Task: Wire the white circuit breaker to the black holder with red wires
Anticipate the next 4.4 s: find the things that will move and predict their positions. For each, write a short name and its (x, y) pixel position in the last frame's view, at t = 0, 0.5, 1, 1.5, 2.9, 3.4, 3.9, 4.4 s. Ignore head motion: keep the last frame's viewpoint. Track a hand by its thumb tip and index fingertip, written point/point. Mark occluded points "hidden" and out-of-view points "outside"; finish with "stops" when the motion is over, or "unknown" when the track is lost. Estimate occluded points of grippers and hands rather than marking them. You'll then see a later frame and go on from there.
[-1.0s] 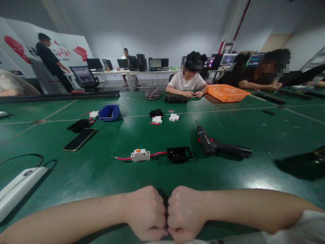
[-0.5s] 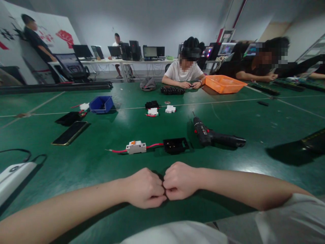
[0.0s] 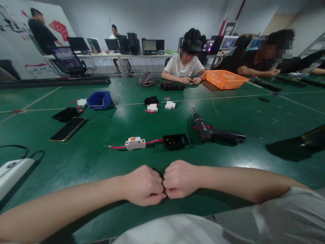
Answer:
left hand: (165, 199)/(155, 199) (157, 237)/(154, 236) (166, 216)/(153, 214) stops
right hand: (166, 197)/(174, 194) (174, 222)/(180, 221) (166, 212)/(176, 206) (167, 209)/(175, 204) stops

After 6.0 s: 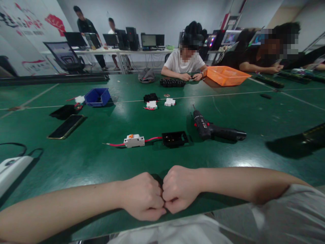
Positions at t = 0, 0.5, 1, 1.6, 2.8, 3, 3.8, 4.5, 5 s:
wired breaker and black holder assembly: (150, 140) (150, 140) (150, 140) (150, 140) (165, 139) (164, 140) (154, 132) (108, 127) (103, 124)
left hand: (164, 210)/(152, 210) (164, 210)/(153, 210) (164, 210)/(152, 210) (164, 210)/(153, 210) (163, 146)/(166, 137) (162, 145)/(165, 138) (156, 134)/(155, 129) (114, 119)/(106, 118) (102, 117)/(98, 120)
right hand: (166, 205)/(175, 200) (165, 206)/(174, 201) (165, 206)/(174, 201) (165, 205)/(174, 201) (164, 205)/(175, 199) (164, 205)/(175, 199) (164, 204)/(175, 199) (163, 205)/(175, 199) (164, 199)/(177, 192)

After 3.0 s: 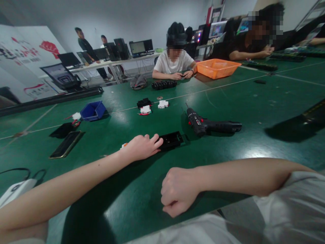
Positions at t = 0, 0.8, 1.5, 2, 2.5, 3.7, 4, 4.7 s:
wired breaker and black holder assembly: (160, 143) (150, 137) (105, 139) (98, 137) (98, 135) (99, 124) stops
short red wire: (144, 114) (144, 114) (144, 114) (144, 114) (144, 114) (145, 116) (149, 123) (148, 149)
left hand: (159, 149)/(160, 141) (151, 138)/(150, 134) (109, 131)/(102, 130) (98, 131)/(95, 134) (99, 131)/(96, 127) (105, 133)/(103, 121) stops
right hand: (164, 210)/(175, 203) (165, 210)/(175, 203) (164, 211)/(176, 202) (165, 204)/(176, 196) (143, 129)/(143, 129) (144, 118)/(147, 117) (147, 124)/(149, 124) (144, 152)/(147, 152)

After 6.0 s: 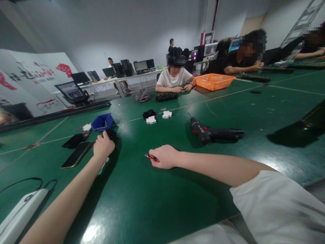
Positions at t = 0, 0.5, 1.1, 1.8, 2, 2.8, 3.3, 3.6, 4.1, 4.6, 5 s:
white circuit breaker: (151, 120) (151, 120) (149, 120) (147, 139) (149, 136) stops
short red wire: hidden hidden hidden (150, 118) (150, 118) (150, 118) (151, 122) (150, 123) (150, 137) (167, 155) (167, 155)
left hand: (110, 140)/(104, 131) (112, 140)/(108, 131) (114, 143)/(110, 131) stops
right hand: (152, 161)/(154, 159) (152, 161)/(154, 159) (145, 130)/(145, 124) (143, 135)/(147, 136) (146, 129)/(148, 130) (149, 123)/(150, 118) (150, 123)/(150, 121) (150, 123)/(151, 124) (148, 137)/(148, 138) (190, 141)/(185, 135) (193, 133)/(190, 134)

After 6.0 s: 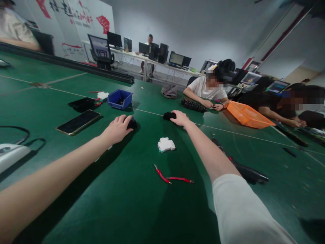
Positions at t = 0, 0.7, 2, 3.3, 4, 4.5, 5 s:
wired breaker and black holder assembly: (126, 128) (125, 129) (123, 131) (120, 134) stops
black holder: (170, 117) (167, 119) (181, 163) (184, 166) stops
left hand: (132, 128)/(131, 117) (133, 129)/(131, 120) (136, 129)/(130, 123) (134, 130)/(127, 130) (136, 132)/(132, 127) (134, 133)/(129, 132) (134, 132)/(129, 131)
right hand: (170, 120)/(170, 113) (168, 121)/(168, 115) (189, 170)/(186, 156) (187, 177)/(185, 161) stops

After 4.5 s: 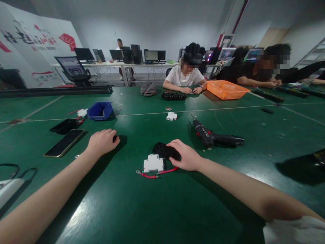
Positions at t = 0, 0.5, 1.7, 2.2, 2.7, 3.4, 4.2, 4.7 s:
wired breaker and black holder assembly: (109, 144) (108, 143) (108, 143) (108, 144) (100, 154) (99, 149) (99, 150) (121, 136)
left hand: (119, 137)/(115, 138) (119, 136)/(115, 137) (119, 137)/(113, 137) (119, 137)/(113, 137) (119, 134)/(114, 135) (93, 172)/(102, 157) (98, 158)/(103, 145) (122, 140)/(123, 128)

